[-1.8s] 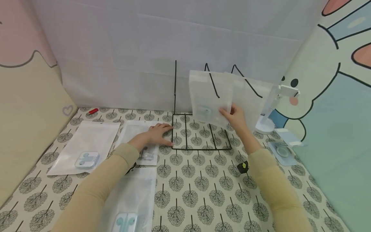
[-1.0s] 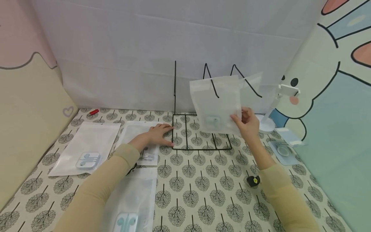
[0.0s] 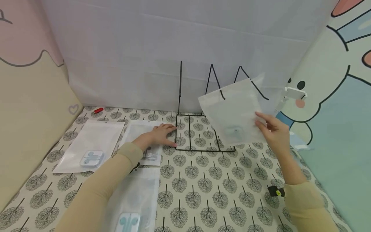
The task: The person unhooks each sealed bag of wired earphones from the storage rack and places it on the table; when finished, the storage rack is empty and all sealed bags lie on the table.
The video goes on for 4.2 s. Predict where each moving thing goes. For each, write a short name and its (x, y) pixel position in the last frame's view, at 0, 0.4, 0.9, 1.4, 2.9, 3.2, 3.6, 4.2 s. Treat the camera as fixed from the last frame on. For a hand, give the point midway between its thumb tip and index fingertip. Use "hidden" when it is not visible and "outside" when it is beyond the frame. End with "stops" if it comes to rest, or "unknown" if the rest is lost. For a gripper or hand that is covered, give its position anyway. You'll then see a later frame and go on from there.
sealed white bag with pale blue earphones: (233, 114) (236, 117) (240, 123) (236, 134) (210, 187) (201, 191) (196, 195) (193, 199)
right hand: (255, 119) (260, 124) (266, 128) (262, 136) (229, 183) (218, 190) (211, 198) (206, 204)

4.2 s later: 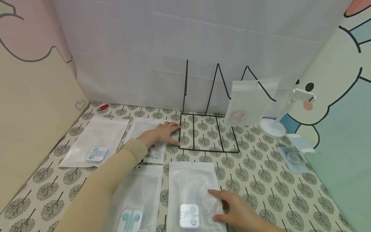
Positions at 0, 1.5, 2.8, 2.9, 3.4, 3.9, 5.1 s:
sealed white bag with pink earphones: (249, 102) (249, 102) (251, 103) (251, 104) (252, 105) (256, 106) (265, 112)
right hand: (208, 204) (242, 126) (266, 103) (263, 105) (259, 112) (264, 114) (279, 115)

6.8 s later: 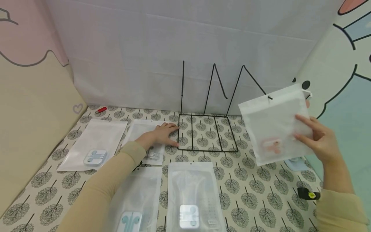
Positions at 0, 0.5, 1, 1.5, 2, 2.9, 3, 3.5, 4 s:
sealed white bag with pink earphones: (277, 125) (281, 132) (277, 137) (272, 157) (263, 180) (256, 189) (256, 191) (252, 195) (251, 196)
right hand: (295, 127) (301, 132) (298, 139) (292, 156) (277, 172) (265, 180) (264, 181) (264, 190) (261, 193)

